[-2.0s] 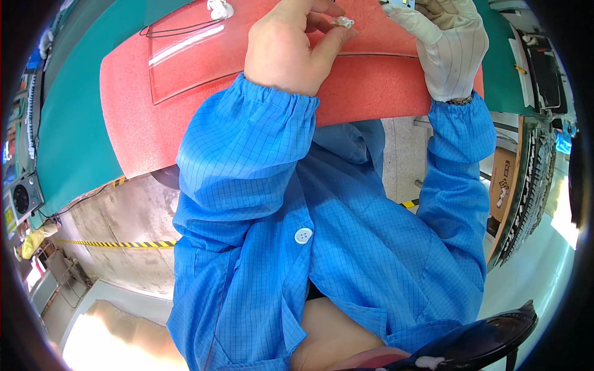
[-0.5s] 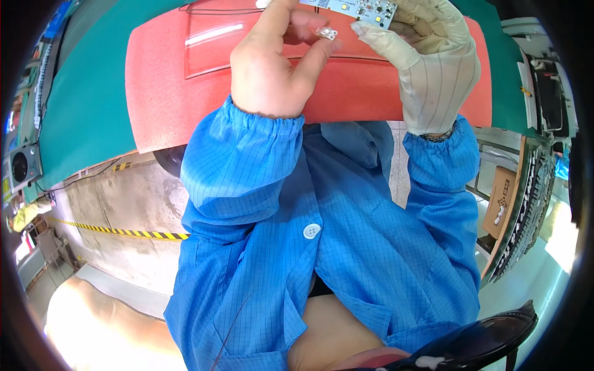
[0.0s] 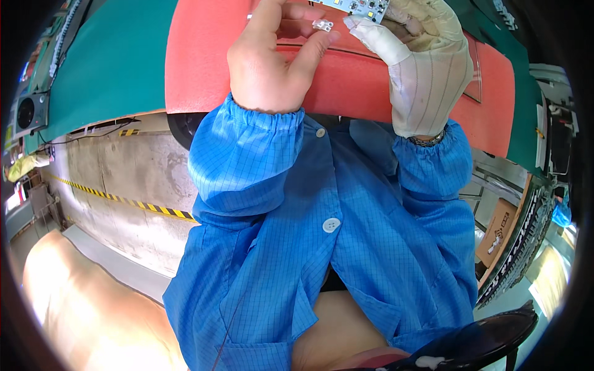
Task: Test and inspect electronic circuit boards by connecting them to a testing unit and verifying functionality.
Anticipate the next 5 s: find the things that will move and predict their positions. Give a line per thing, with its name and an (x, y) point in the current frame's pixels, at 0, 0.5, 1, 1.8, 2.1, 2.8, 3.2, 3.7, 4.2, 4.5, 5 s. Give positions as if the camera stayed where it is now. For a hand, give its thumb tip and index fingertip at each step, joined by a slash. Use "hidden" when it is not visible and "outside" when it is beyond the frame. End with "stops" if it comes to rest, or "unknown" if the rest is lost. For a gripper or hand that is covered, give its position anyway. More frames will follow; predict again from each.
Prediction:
LED circuit board with white plug: (355, 6) (332, 6) (326, 5) (317, 5) stops
left hand: (323, 40)/outside (308, 39)/outside (304, 40)/outside (307, 44)/outside (304, 44)/outside (298, 39)/outside stops
right hand: (359, 24)/outside (338, 23)/outside (325, 24)/outside (330, 20)/outside (328, 18)/outside (331, 18)/outside (335, 21)/outside (334, 19)/outside stops

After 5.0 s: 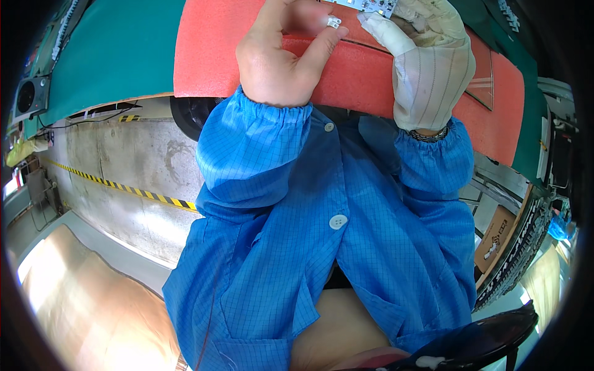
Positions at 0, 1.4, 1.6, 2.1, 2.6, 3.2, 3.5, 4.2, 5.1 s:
LED circuit board with white plug: (365, 5) (364, 6) (364, 6) (361, 6) (351, 8) (505, 107) (531, 113) (531, 119) (521, 151)
red arrow sticker sheet with papers: hidden hidden hidden hidden (568, 151) (552, 140) (549, 138) (534, 136) (525, 100)
yellow utility knife: hidden hidden hidden hidden (547, 149) (547, 149) (549, 141) (521, 183) (541, 158)
left hand: (332, 35)/outside (332, 38)/outside (332, 37)/outside (331, 39)/outside (307, 29)/outside (511, 72)/(507, 77) (530, 93)/(527, 99) (528, 105)/(529, 107) (522, 136)/(520, 129)
right hand: (375, 19)/outside (374, 21)/outside (375, 19)/outside (373, 19)/outside (381, 35)/(396, 3) (544, 154)/(557, 149) (547, 161)/(556, 151) (529, 174)/(533, 162) (558, 127)/(553, 124)

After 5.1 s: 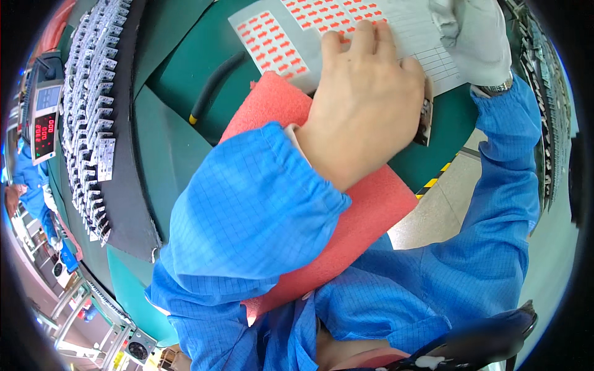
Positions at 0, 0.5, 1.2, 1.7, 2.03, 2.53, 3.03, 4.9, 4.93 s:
LED circuit board with white plug: (425, 113) (429, 129) (429, 128) (428, 127) (429, 129) (434, 105) hidden hidden hidden
red arrow sticker sheet with papers: (339, 32) (325, 48) (324, 49) (323, 48) (325, 49) (384, 53) stops
yellow utility knife: (474, 42) outside outside outside (424, 4) (510, 25) (493, 51) (458, 62) (459, 63)
left hand: (405, 86)/(393, 72) (404, 103)/(396, 84) (403, 102)/(396, 75) (402, 102)/(395, 75) (402, 103)/(395, 76) (403, 95)/(399, 66) outside (367, 9)/(349, 11) (366, 8)/(348, 10)
right hand: outside outside/(392, 1) (391, 2)/(398, 6) (387, 3)/(394, 7) (389, 2)/(396, 7) outside outside (429, 16)/outside (439, 19)/(446, 0)

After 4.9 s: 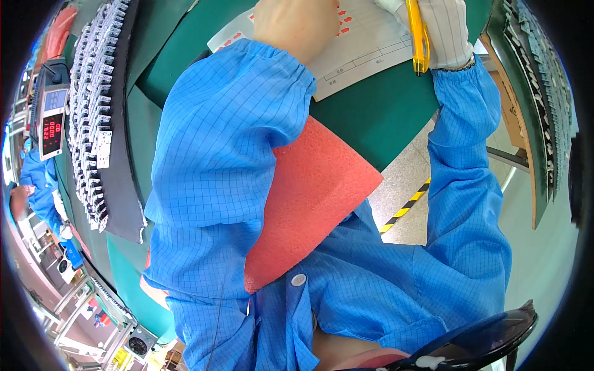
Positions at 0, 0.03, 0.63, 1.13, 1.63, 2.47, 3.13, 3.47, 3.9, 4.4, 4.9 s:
yellow utility knife: (417, 32) (417, 32) (418, 34) (411, 44) (413, 43) (393, 45) (395, 46) (411, 50) (415, 52) (413, 52) (508, 45)
left hand: outside/(313, 4) outside/(313, 4) outside outside outside outside outside outside outside outside (284, 38)/outside
right hand: outside outside outside outside outside (352, 9)/outside (342, 13)/outside (363, 10)/outside stops

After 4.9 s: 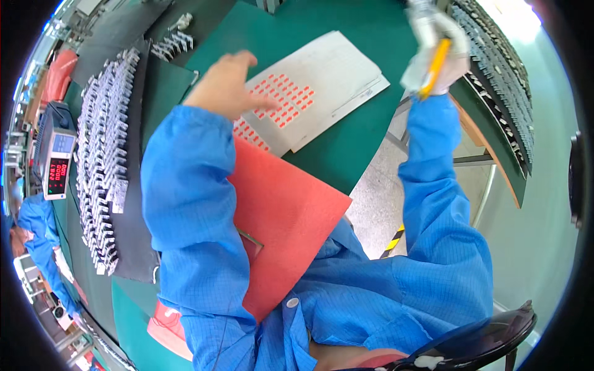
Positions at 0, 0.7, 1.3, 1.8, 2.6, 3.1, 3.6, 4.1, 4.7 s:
red arrow sticker sheet with papers: (306, 93) (326, 57) (338, 28) outside (354, 12) stops
yellow utility knife: (434, 68) (486, 15) (388, 66) (367, 9) hidden hidden hidden hidden hidden
bunch of wired LED circuit boards: (173, 45) (173, 45) (173, 45) (169, 45) (164, 47) (162, 25) (134, 331) (144, 306) (157, 328)
LED circuit board with white plug: hidden hidden hidden hidden hidden hidden (120, 280) (129, 261) (162, 285)
left hand: (271, 103)/(253, 61) (335, 96)/(314, 39) (349, 59)/(315, 10) (226, 242)/(224, 212) outside outside (126, 297)/(132, 277) (149, 292)/(144, 283) (164, 304)/(159, 299)
right hand: (426, 19)/(431, 20) outside (376, 59)/(367, 26) (366, 7)/outside (182, 44)/(183, 17) (174, 19)/outside (107, 279)/(119, 277) (123, 260)/(142, 254) (168, 302)/(157, 268)

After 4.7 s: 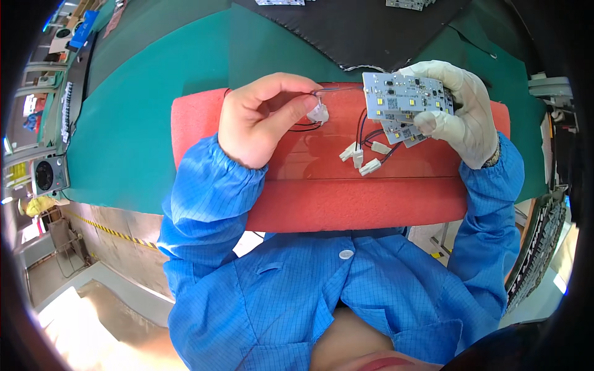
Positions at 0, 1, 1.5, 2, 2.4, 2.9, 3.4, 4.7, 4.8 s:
bunch of wired LED circuit boards: (407, 125) (441, 131) (436, 123) (416, 99) (419, 106) (428, 100) (448, 52) (444, 140) (449, 122)
LED circuit board with white plug: (406, 96) (388, 78) (388, 68) hidden hidden hidden hidden hidden hidden
LED circuit board with white plug: hidden hidden hidden (399, 55) (404, 58) (409, 41) (429, 4) (402, 98) (409, 75)
LED circuit board with white plug: hidden hidden hidden (391, 71) (386, 75) (386, 62) (407, 25) (402, 41) (402, 41)
left hand: (310, 104)/(319, 93) (310, 114)/(316, 103) (311, 106)/(315, 95) (167, 17)/(173, 10) (336, 90)/(346, 77) (347, 69)/(360, 72) outside (322, 117)/(324, 106) (322, 115)/(327, 103)
right hand: (415, 120)/(403, 78) (428, 106)/(409, 58) (416, 54)/(408, 83) (433, 52)/(390, 58) (440, 62)/(390, 58) (436, 42)/(393, 42) (467, 32)/(438, 17) (446, 98)/(429, 66) (437, 113)/(421, 65)

